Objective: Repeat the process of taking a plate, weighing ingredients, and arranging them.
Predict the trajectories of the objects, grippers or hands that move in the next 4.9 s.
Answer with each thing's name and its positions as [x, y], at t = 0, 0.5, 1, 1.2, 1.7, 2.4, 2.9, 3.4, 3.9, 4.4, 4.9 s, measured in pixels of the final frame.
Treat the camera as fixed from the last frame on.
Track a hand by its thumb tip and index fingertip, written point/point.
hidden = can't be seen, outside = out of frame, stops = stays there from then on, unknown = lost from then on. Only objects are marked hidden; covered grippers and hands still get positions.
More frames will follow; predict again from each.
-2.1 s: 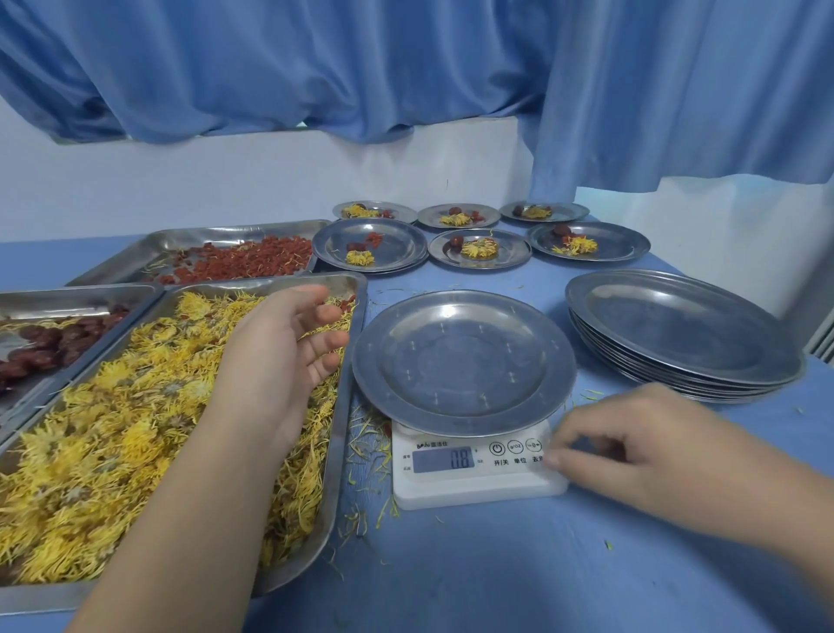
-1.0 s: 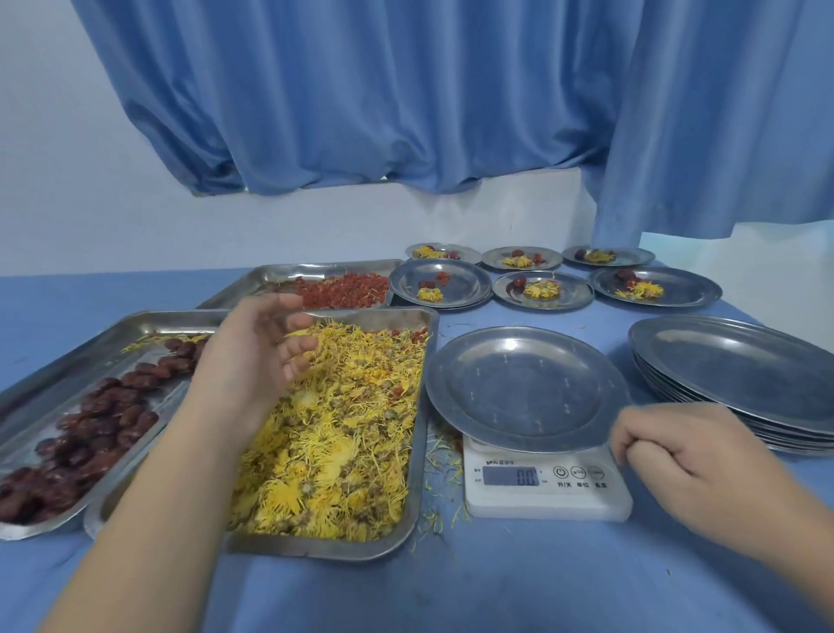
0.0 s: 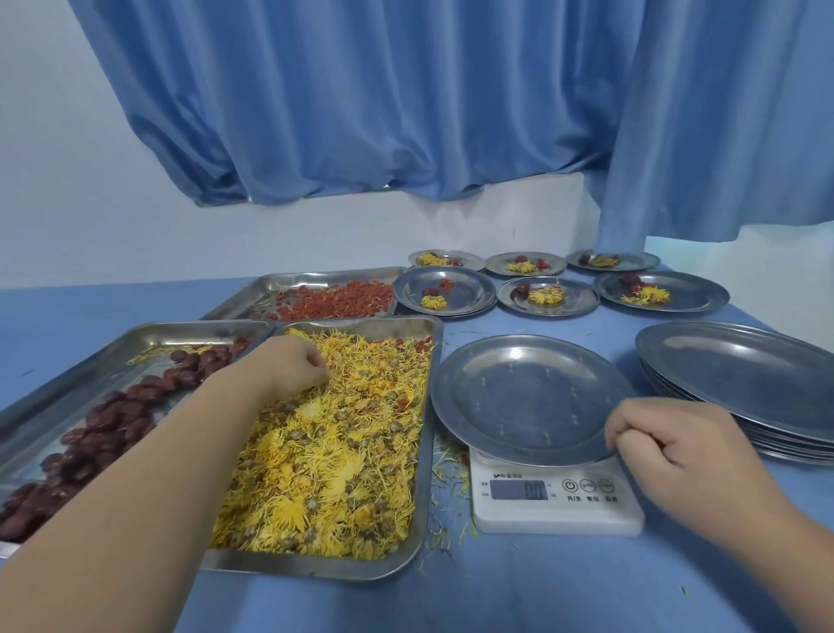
dried yellow chrysanthemum: hidden [328, 342] [373, 345] [402, 333] [524, 397] stops
dark red date: hidden hidden hidden hidden hidden hidden hidden hidden [228, 337] [436, 348] [479, 395]
left hand: [330, 371]/[327, 379] [336, 315]/[343, 326] [380, 320]/[389, 329] [409, 309]/[418, 319] [527, 360]/[537, 364] [280, 312]/[290, 313] [236, 343]/[258, 344] [207, 370]/[240, 365] [237, 333]/[243, 320] [442, 348]/[462, 336] [474, 345]/[479, 332]
right hand: [636, 439]/[626, 458] [644, 432]/[620, 451] [646, 434]/[621, 454] [640, 435]/[619, 454] [643, 434]/[618, 454] [495, 400]/[479, 417] [488, 405]/[475, 419] [498, 407]/[481, 421] [511, 407]/[488, 414] [566, 368]/[535, 367] [526, 315]/[498, 316]

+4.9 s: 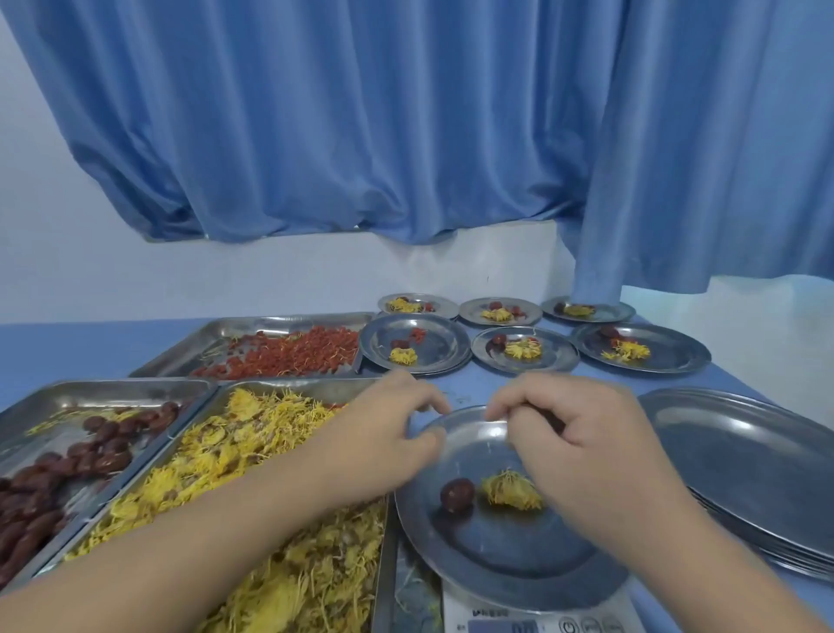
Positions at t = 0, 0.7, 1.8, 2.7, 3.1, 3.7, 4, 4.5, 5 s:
pinch of red goji berries: hidden hidden hidden [362, 345] [459, 421] [494, 455] stops
left hand: [448, 429]/[454, 412] [301, 339]/[299, 347] [304, 352]/[302, 356] [362, 335]/[370, 329] [467, 408]/[480, 401] [479, 407]/[499, 408] [486, 425]/[499, 414] [458, 387]/[466, 389] [473, 420]/[463, 416]
right hand: [512, 411]/[477, 413] [471, 368]/[451, 370] [480, 363]/[458, 362] [500, 342]/[475, 352] [544, 386]/[522, 399] [640, 506]/[619, 513] [644, 500]/[625, 515] [639, 512]/[619, 522] [639, 508]/[618, 517]

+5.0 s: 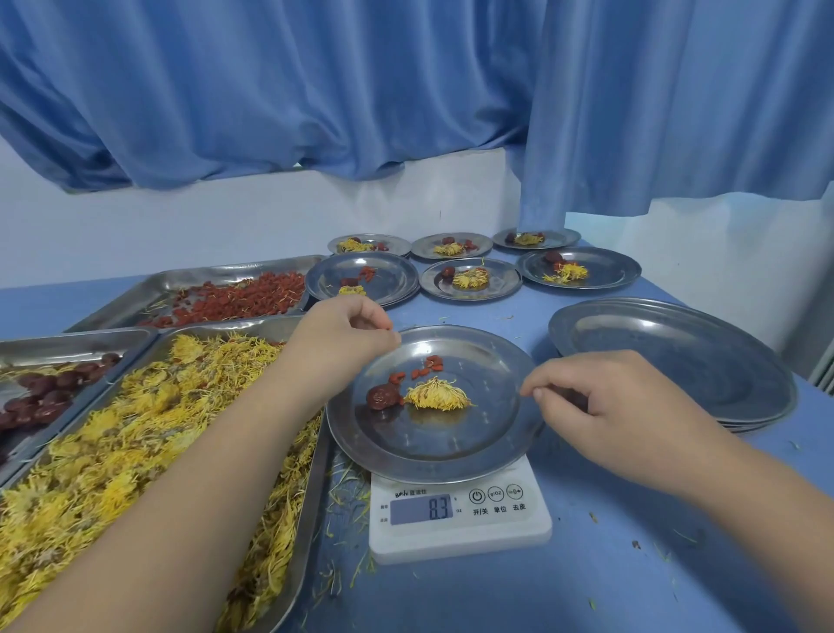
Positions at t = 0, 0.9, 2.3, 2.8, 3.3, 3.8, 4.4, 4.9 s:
round steel plate: [435, 403] [432, 399] hidden [443, 237] [442, 237] [434, 234] [442, 240] [442, 240]
dried yellow chrysanthemum: [438, 395] [438, 395] hidden [443, 239] [441, 240] [435, 237] [441, 242] [441, 242]
dark red date: [383, 397] [383, 397] hidden [435, 246] [420, 244] [424, 245] [447, 251] [447, 251]
pinch of red goji berries: [422, 369] [422, 369] hidden [439, 235] [436, 234] [429, 230] [436, 237] [436, 237]
left hand: [399, 335]/[388, 331] [346, 318]/[356, 319] [342, 210]/[348, 211] [341, 209]/[349, 211] [334, 214]/[341, 216] [323, 213]/[339, 214] [346, 242]/[365, 240] [318, 345]/[337, 335]

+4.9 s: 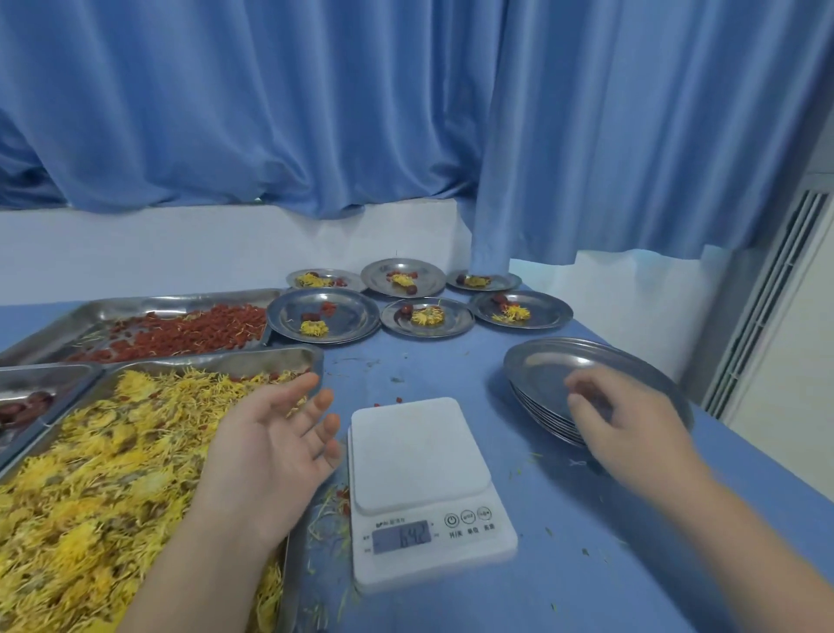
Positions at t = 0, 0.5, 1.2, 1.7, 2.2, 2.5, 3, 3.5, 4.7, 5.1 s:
round steel plate: [593, 381] [599, 389] [408, 422] [414, 433] stops
dried yellow chrysanthemum: hidden hidden hidden hidden hidden hidden hidden hidden [222, 450] [232, 400]
left hand: [309, 383]/[323, 373] [285, 406]/[302, 392] [254, 405]/[262, 393] [254, 407]/[262, 394] [262, 406]/[271, 398] [269, 405]/[280, 399] [267, 407]/[278, 399] [231, 396]/[246, 385] [209, 463]/[231, 438] [230, 367]/[240, 385]
right hand: [569, 399]/[556, 388] [597, 437]/[567, 412] [475, 464]/[446, 459] [432, 511]/[432, 501] [496, 563]/[494, 544] [489, 585]/[480, 522] [474, 562]/[490, 538] [479, 525]/[493, 531] [444, 493]/[506, 518] [455, 481]/[521, 508]

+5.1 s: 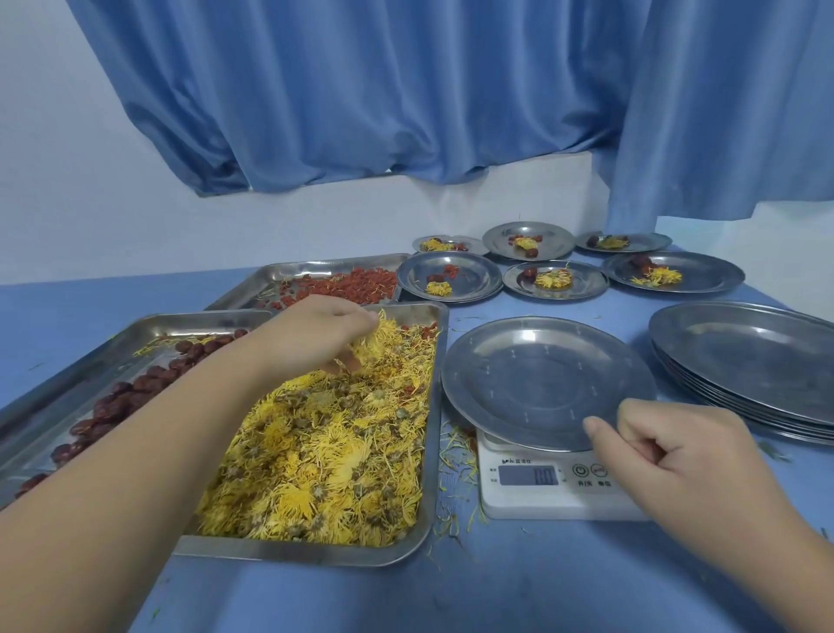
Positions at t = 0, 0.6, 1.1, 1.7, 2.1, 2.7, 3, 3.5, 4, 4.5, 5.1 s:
dried yellow chrysanthemum: [377, 339] [529, 340] [521, 382] stops
dark red date: hidden hidden hidden hidden hidden [315, 322] [463, 347] [495, 373] stops
left hand: [378, 308]/[384, 326] [545, 342]/[535, 331] [419, 322]/[426, 321] [219, 331]/[232, 339] [202, 367]/[228, 364] [317, 315]/[324, 302] [467, 338]/[476, 326] [450, 317]/[455, 305] [342, 284]/[343, 291] [384, 304]/[387, 310] [377, 304]/[383, 307]
right hand: [589, 427]/[669, 460] [601, 410]/[688, 445] [525, 443]/[595, 474] [419, 433]/[477, 461] [437, 426]/[492, 456] [487, 374]/[545, 417] [591, 308]/[608, 368] [534, 307]/[579, 345] [476, 297]/[507, 314] [506, 283]/[523, 303] [514, 281]/[537, 302]

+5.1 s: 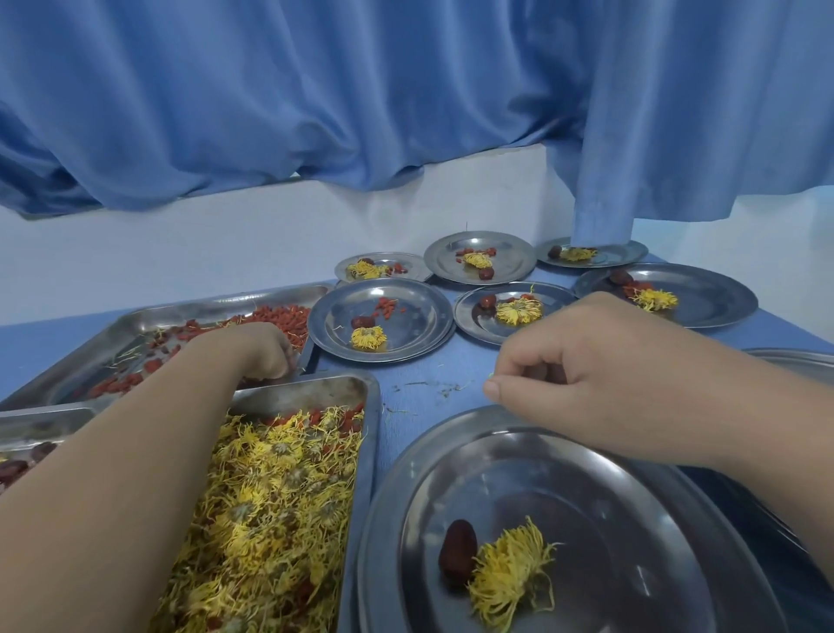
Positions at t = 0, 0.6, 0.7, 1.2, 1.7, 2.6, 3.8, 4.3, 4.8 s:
pinch of red goji berries: hidden hidden hidden hidden hidden [250, 359] [310, 326] [514, 469] [513, 500]
left hand: [280, 368]/[291, 369] [264, 367]/[265, 372] [264, 366]/[262, 375] [245, 377]/[263, 373] [267, 403]/[273, 401] [249, 361]/[255, 355] [309, 334]/[309, 320] [481, 449]/[513, 448] [493, 450]/[527, 423]
right hand: [479, 380]/[522, 413] [488, 367]/[535, 404] [486, 365]/[530, 400] [489, 372]/[530, 402] [484, 372]/[527, 401] [491, 371]/[529, 402] [526, 325]/[584, 362] [574, 283]/[609, 324] [570, 306]/[616, 351]

